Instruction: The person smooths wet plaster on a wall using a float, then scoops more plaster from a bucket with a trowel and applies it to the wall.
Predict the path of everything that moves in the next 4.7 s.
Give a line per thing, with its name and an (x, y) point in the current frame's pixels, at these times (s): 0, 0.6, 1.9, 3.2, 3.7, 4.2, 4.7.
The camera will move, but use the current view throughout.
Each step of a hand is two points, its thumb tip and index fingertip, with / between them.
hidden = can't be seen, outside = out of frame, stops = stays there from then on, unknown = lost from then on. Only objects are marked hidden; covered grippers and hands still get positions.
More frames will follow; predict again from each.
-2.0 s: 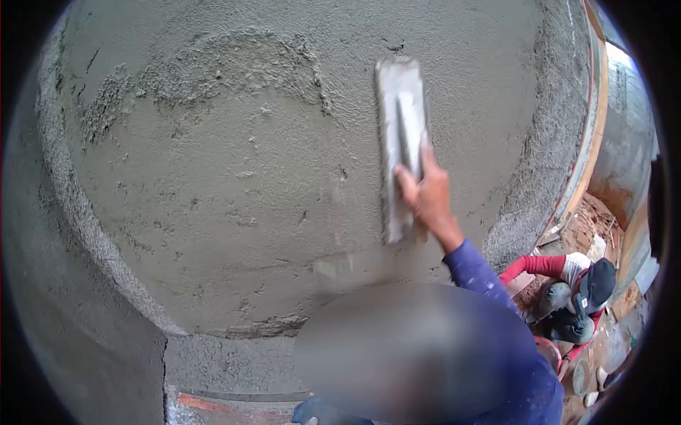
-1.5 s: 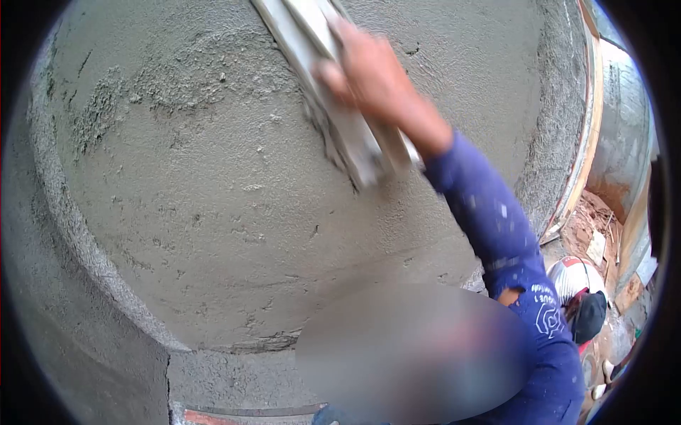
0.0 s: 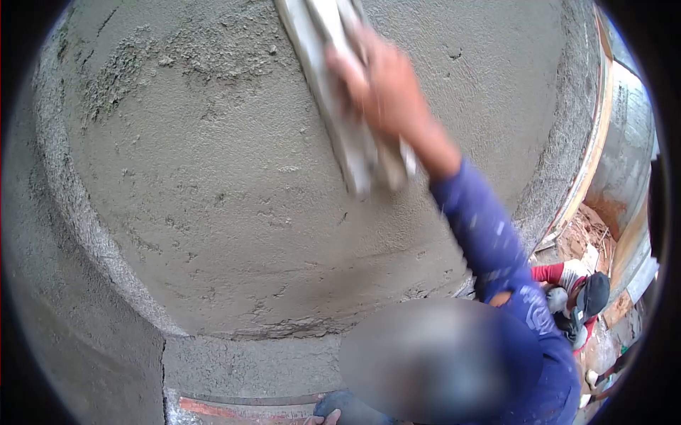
long white plastering float: (346, 90) (207, 193) (85, 75) (125, 138) (163, 96) (146, 63) (137, 88)
left hand: outside/(331, 411) (243, 230)/(208, 217) (86, 57)/(65, 58) (121, 148)/(98, 132) (161, 111)/(126, 98) (158, 34)/(122, 34) (147, 78)/(113, 67)
right hand: (333, 63)/(346, 34) (213, 213)/(214, 167) (404, 366)/(396, 366) (427, 343)/(421, 339) (398, 381)/(396, 379) (406, 384)/(407, 381) (408, 388)/(404, 382)

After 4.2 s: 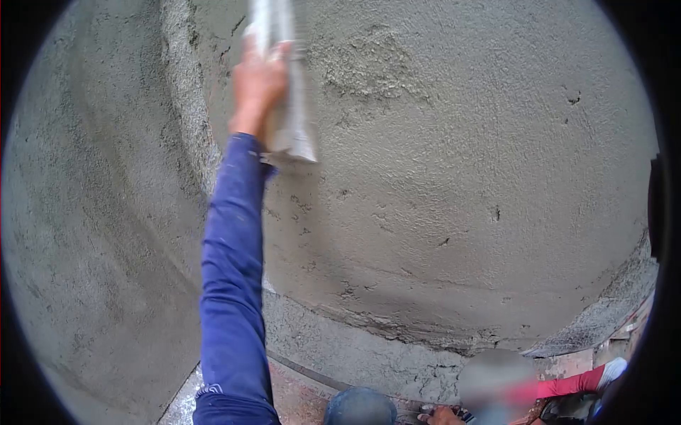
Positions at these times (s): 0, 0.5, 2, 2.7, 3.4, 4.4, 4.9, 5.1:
long white plastering float: (281, 74) (274, 94) (367, 187) (301, 206) (225, 136) (221, 90) (216, 86) (211, 62)
left hand: (288, 53)/(254, 46) (282, 89)/(250, 74) (377, 197)/(346, 171) (311, 211)/(285, 195) (223, 125)/(201, 113) (222, 77)/(202, 69) (216, 69)/(194, 62) (211, 41)/(192, 38)
right hand: (425, 415)/(429, 413) (425, 419)/(426, 413) (424, 420)/(426, 407) (425, 420)/(431, 414) (500, 378)/(501, 372) (476, 370)/(476, 364) (438, 374)/(438, 370) (432, 373)/(432, 370)

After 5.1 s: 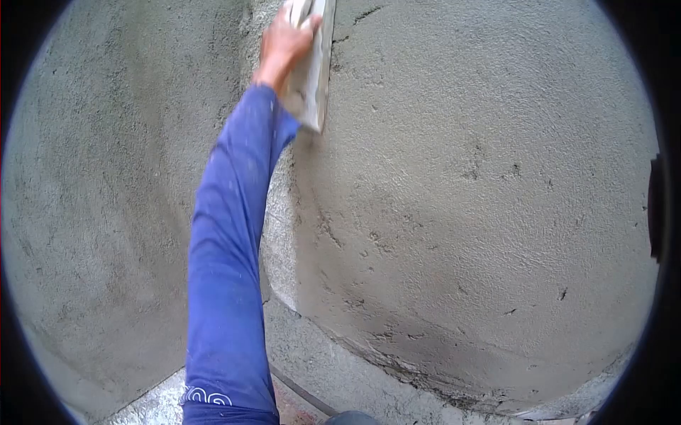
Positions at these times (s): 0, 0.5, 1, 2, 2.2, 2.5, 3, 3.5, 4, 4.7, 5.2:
long white plastering float: (311, 48) (336, 148) (362, 171) (328, 234) (369, 74) (381, 239) (461, 233) (519, 176) (427, 211) (527, 243) (464, 311)
left hand: (320, 23)/(292, 12) (345, 155)/(317, 128) (366, 199)/(339, 173) (341, 271)/(321, 251) (385, 41)/(352, 27) (385, 256)/(364, 227) (430, 268)/(421, 234) (509, 205)/(490, 169) (441, 209)/(404, 179) (528, 261)/(521, 227) (458, 330)/(455, 310)
right hand: (438, 422)/(438, 419) outside outside outside outside outside outside outside outside outside outside

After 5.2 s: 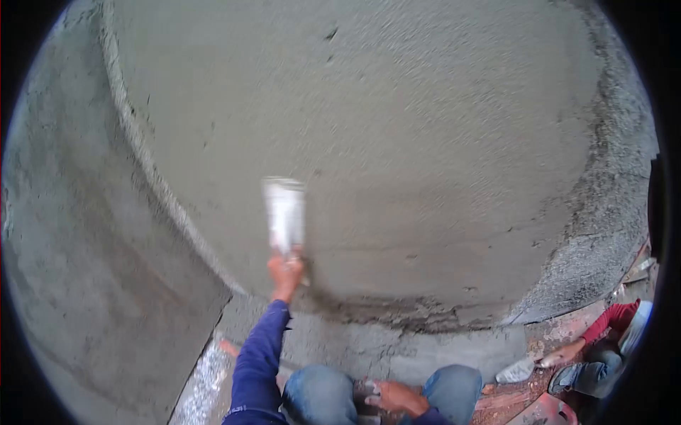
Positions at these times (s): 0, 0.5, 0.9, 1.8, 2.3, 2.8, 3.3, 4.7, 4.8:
long white plastering float: (286, 228) (368, 82) (333, 315) (337, 347) (361, 349) (383, 369) (389, 371) (339, 396) (328, 403)
metal trowel with wooden handle: hidden hidden hidden (410, 401) outside outside (415, 405) (431, 386) (433, 395)
left hand: (292, 246)/(275, 230) (371, 105)/(346, 75) (316, 323)/(334, 312) (325, 349)/(332, 337) (350, 348)/(362, 333) (393, 360)/(384, 358) (392, 351)/(384, 362) (319, 400)/(319, 398) (311, 402)/(314, 392)
right hand: (366, 401)/(369, 384) (366, 400)/(365, 388) (364, 404)/(368, 386) outside/(399, 417) (430, 420)/(432, 422) outside outside/(428, 421) (417, 411)/(429, 408) (420, 423)/(434, 422)

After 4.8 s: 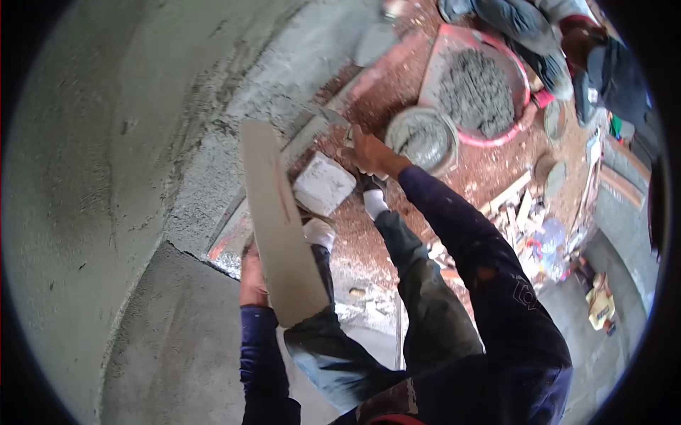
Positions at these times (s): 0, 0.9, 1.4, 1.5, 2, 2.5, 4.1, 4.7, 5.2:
long white plastering float: (280, 225) (267, 281) (295, 346) (299, 350) (368, 355) (292, 394) (100, 362) (87, 392) (91, 387)
metal trowel with wooden handle: (328, 115) (420, 163) (317, 263) (250, 322) outside hidden (208, 234) (220, 224) (218, 233)
left hand: (274, 246)/(265, 233) (266, 296)/(260, 285) (308, 357)/(299, 352) (316, 360)/(306, 353) (373, 357)/(372, 354) (300, 398)/(303, 396) (103, 360)/(103, 358) (87, 399)/(87, 394) (91, 393)/(90, 389)
right hand: (349, 149)/(360, 131) (422, 187)/(427, 180) (338, 300)/(348, 279) (287, 354)/(287, 335) outside unknown

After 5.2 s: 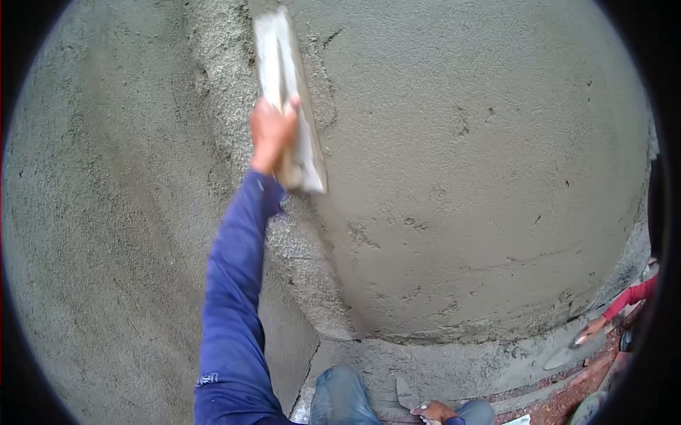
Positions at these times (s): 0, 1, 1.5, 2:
long white plastering float: (289, 103) (267, 131) (305, 82) (292, 132)
left hand: (295, 92)/(281, 98) (277, 129)/(265, 134) (313, 73)/(295, 79) (300, 126)/(283, 127)

